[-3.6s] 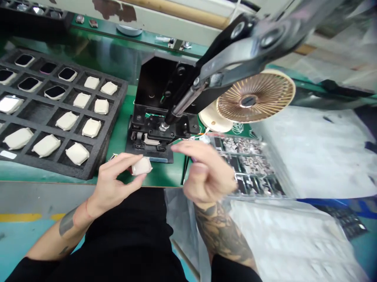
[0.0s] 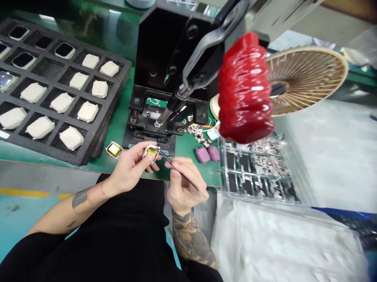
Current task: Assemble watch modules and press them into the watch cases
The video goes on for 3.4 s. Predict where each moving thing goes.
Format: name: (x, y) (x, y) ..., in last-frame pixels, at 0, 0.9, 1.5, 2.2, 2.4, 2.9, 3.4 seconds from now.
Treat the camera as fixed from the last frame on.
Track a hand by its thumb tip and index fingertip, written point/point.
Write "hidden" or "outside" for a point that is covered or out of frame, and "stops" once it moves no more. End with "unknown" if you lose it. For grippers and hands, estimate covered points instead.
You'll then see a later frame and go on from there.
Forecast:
black tweezers: (178, 170) (190, 167) outside (181, 151) stops
watch case with yellow battery: (151, 153) (149, 151) (155, 154) (163, 159) (162, 158) (159, 158) (161, 162)
left hand: (156, 155)/(157, 144) (153, 154)/(155, 142) (154, 155)/(154, 141) (160, 161)/(158, 147) (160, 159)/(158, 147) (160, 160)/(157, 155) (164, 165)/(166, 164)
right hand: (173, 169)/(170, 165) (184, 165)/(186, 160) outside (249, 146)/(236, 142) (233, 139)/(235, 142) (242, 141)/(240, 140) (178, 166)/(178, 162)

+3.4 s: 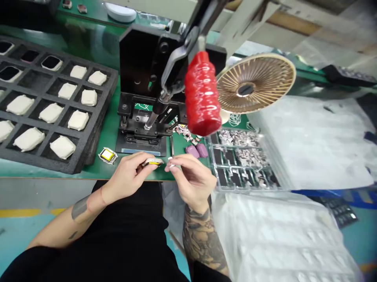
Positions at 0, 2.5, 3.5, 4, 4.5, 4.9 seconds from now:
press lever with red ribbed handle: (202, 94) (202, 94) (202, 94) (247, 34) hidden hidden
cream watch case: hidden hidden hidden hidden (136, 133) (146, 139)
watch case with yellow battery: (153, 162) hidden (152, 160) (151, 156) (136, 167) (128, 147)
cream watch back cover: hidden (290, 264) (152, 158) (151, 155) (136, 167) (128, 146)
right hand: (169, 165)/(168, 161) (304, 274)/(302, 267) (158, 159)/(155, 156) unknown

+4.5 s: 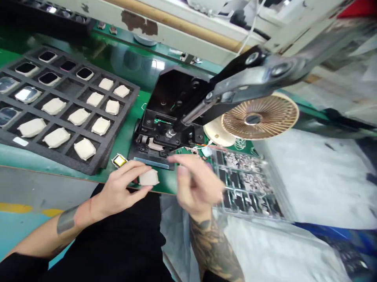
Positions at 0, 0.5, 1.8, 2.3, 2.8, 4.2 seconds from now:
press lever with red ribbed handle: (361, 8) hidden hidden (207, 127) stops
black tweezers: hidden hidden hidden (181, 167) (219, 189) (200, 196)
cream watch case: (154, 146) (159, 152) (69, 89) (74, 89) stops
watch case with yellow battery: (148, 178) (143, 157) hidden hidden hidden hidden
watch case with yellow battery: (85, 74) (85, 74) (85, 74) (103, 108) (136, 169) (158, 164)
cream watch back cover: (148, 177) (143, 156) hidden hidden hidden hidden
left hand: (148, 183)/(154, 170) (142, 162)/(147, 148) (72, 86)/(71, 84) (88, 41)/(79, 65) (132, 163)/(130, 146) (161, 165)/(160, 155)
right hand: (178, 166)/(173, 152) (162, 157)/(155, 144) unknown

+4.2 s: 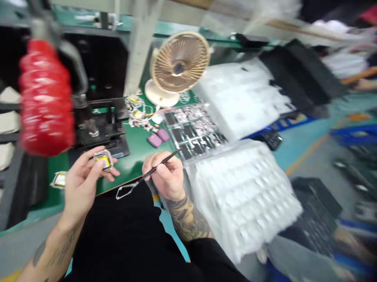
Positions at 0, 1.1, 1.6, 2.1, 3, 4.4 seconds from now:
black tweezers: (157, 167) (139, 136) (139, 143) stops
watch case with yellow battery: (103, 160) (110, 167) hidden hidden (111, 163) (106, 167)
cream watch back cover: hidden hidden hidden (269, 183) (120, 160) (106, 165)
left hand: (106, 160)/(106, 148) (117, 168)/(110, 153) unknown
right hand: (159, 164)/(157, 166) (132, 158)/(138, 143) (244, 173)/(238, 166) (272, 186)/(269, 180) (125, 166)/(122, 157) (139, 150)/(136, 139)

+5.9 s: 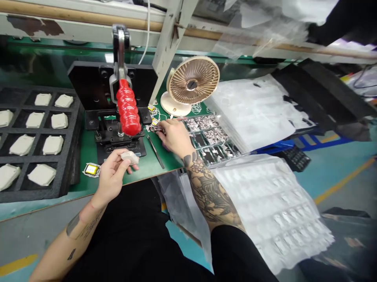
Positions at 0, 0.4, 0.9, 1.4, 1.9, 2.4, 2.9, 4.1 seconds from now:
watch case with yellow battery: (130, 158) (128, 161) (126, 164) (129, 166) (129, 166) (132, 162) (129, 160) (119, 173)
cream watch back cover: (130, 157) (129, 159) (127, 163) (130, 165) (129, 164) (132, 161) (129, 159) (119, 173)
left hand: (131, 158)/(130, 154) (128, 161)/(130, 157) (126, 165)/(127, 159) (130, 169)/(130, 161) (132, 167)/(130, 161) (134, 164)/(136, 158) (133, 163)/(133, 156) (120, 180)/(123, 161)
right hand: (160, 131)/(159, 129) (165, 131)/(160, 131) (212, 135)/(202, 135) (213, 156)/(208, 156) (215, 150)/(210, 152) (163, 158)/(160, 154) (137, 160)/(133, 154) (141, 140)/(134, 119)

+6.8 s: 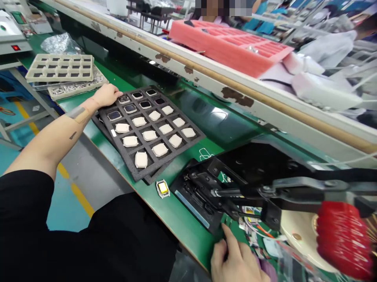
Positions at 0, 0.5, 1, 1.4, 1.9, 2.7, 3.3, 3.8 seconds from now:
black tweezers: (224, 231) (262, 276) outside (228, 276) (230, 274) hidden (209, 209) (200, 207)
watch case with yellow battery: (114, 115) (112, 121) (180, 223) (202, 225) (200, 225) (198, 223) (200, 226) hidden
left hand: (123, 94)/(118, 98) (120, 124)/(107, 123) (188, 231)/(199, 215) (208, 234)/(210, 221) (207, 233)/(209, 218) (208, 232)/(203, 214) (211, 246)/(208, 218) unknown
right hand: (222, 238)/(224, 225) (243, 258)/(249, 252) (250, 266)/(255, 261) (225, 252)/(229, 250) (237, 262)/(234, 258) unknown

